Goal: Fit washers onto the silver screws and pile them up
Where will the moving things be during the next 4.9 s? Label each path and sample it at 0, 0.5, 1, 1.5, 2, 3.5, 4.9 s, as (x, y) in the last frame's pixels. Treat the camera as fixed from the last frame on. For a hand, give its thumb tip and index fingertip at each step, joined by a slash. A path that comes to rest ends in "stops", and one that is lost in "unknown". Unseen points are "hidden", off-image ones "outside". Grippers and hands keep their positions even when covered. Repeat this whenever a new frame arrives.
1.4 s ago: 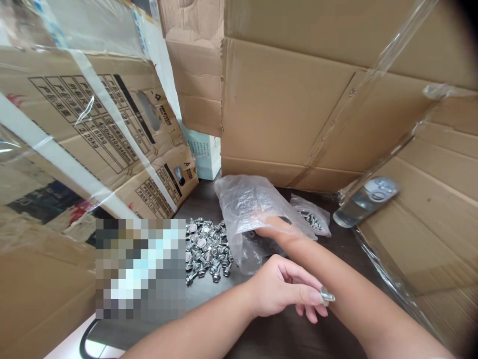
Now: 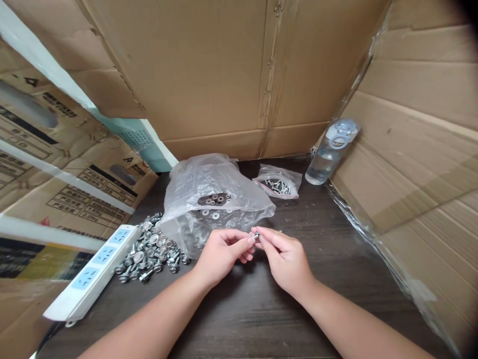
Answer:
silver screw: (255, 236) (255, 236) (251, 244) (251, 246) (253, 238) stops
flat metal washer: (256, 236) (257, 236) (252, 243) (251, 246) (253, 238) stops
left hand: (258, 240)/(258, 244) (258, 239)/(256, 238) (254, 236)/(257, 246) (255, 254)/(265, 245) (255, 243)/(261, 236) (256, 242)/(255, 240) (251, 240)/(255, 238)
right hand: (261, 238)/(250, 231) (261, 238)/(253, 233) (257, 244)/(248, 244) (258, 245)/(251, 245) (260, 240)/(254, 239) (264, 241)/(258, 238) (262, 244)/(256, 234)

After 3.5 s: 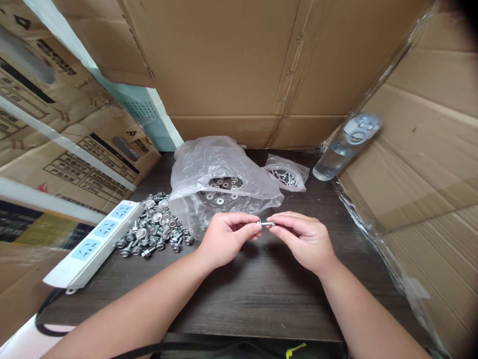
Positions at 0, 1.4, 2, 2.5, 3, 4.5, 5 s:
right hand: (272, 228)/(267, 224) (272, 230)/(265, 220) (274, 228)/(267, 223) (273, 228)/(264, 223) (276, 222)/(267, 235) (276, 233)/(270, 226) (273, 236)/(267, 227)

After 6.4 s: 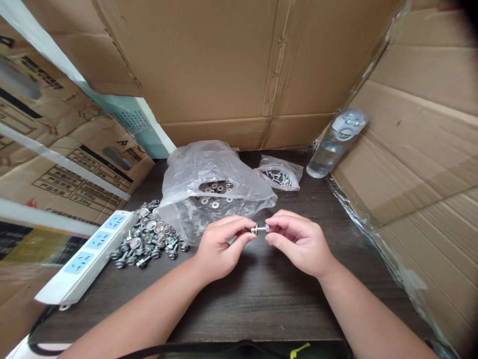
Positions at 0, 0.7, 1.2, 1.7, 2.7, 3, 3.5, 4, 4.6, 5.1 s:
silver screw: hidden hidden hidden hidden (282, 227) (282, 227) (282, 227) (280, 221) (284, 212) (282, 212)
right hand: (268, 236)/(265, 227) (268, 238)/(264, 227) (267, 238)/(264, 232) (269, 237)/(264, 229) (315, 221)/(336, 243) (318, 229)/(345, 253) (292, 218)/(307, 227) (281, 220)/(278, 214) (287, 209)/(281, 208) (286, 211)/(282, 211)

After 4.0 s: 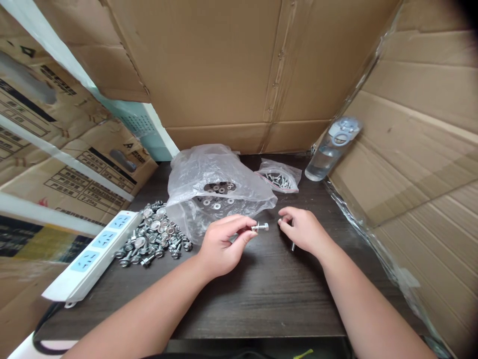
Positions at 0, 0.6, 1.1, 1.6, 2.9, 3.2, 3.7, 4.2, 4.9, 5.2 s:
silver screw: (281, 220) (284, 212) (283, 212) (284, 212) (285, 208) stops
right hand: (281, 220)/(278, 215) (286, 210)/(281, 209) (286, 212)/(282, 212) (285, 211)/(282, 209) (293, 206)/(295, 198) (281, 234)/(275, 219) (269, 241)/(260, 237) (270, 240)/(264, 229) (270, 240)/(265, 228) (269, 239)/(261, 235)

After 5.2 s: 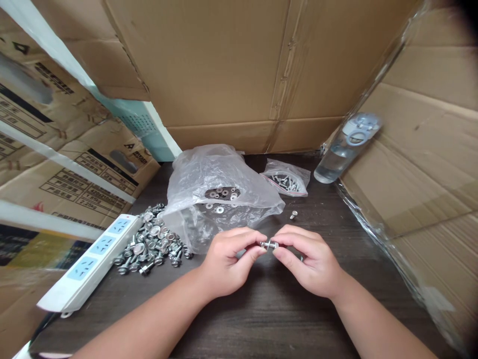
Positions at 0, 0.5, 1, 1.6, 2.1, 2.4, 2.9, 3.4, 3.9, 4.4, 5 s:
right hand: (278, 251)/(268, 248) (277, 250)/(269, 242) (276, 248)/(268, 241) (275, 247)/(268, 250) (275, 251)/(271, 244) (276, 248)/(270, 253) (276, 250)/(271, 242) (276, 248)/(270, 239) (276, 246)/(272, 249) (277, 250)/(273, 235) (279, 247)/(273, 238)

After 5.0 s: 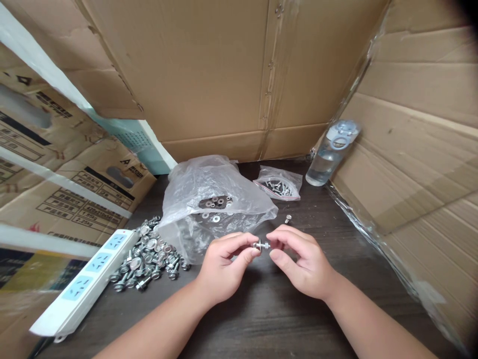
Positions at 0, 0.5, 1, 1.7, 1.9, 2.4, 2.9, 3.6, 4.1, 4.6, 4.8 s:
silver screw: (288, 218) (288, 218) (288, 218) (288, 218) (288, 218) (274, 225) (301, 206) (272, 261) (280, 262) (284, 258) (286, 257)
right hand: (272, 253)/(266, 244) (271, 252)/(265, 253) (283, 235)/(280, 224) (292, 213)/(291, 212) (288, 217)/(285, 212) (280, 222)/(273, 221) (308, 206)/(305, 201) (269, 251)/(257, 240) (268, 251)/(264, 240) (269, 251)/(263, 253) (270, 252)/(267, 241)

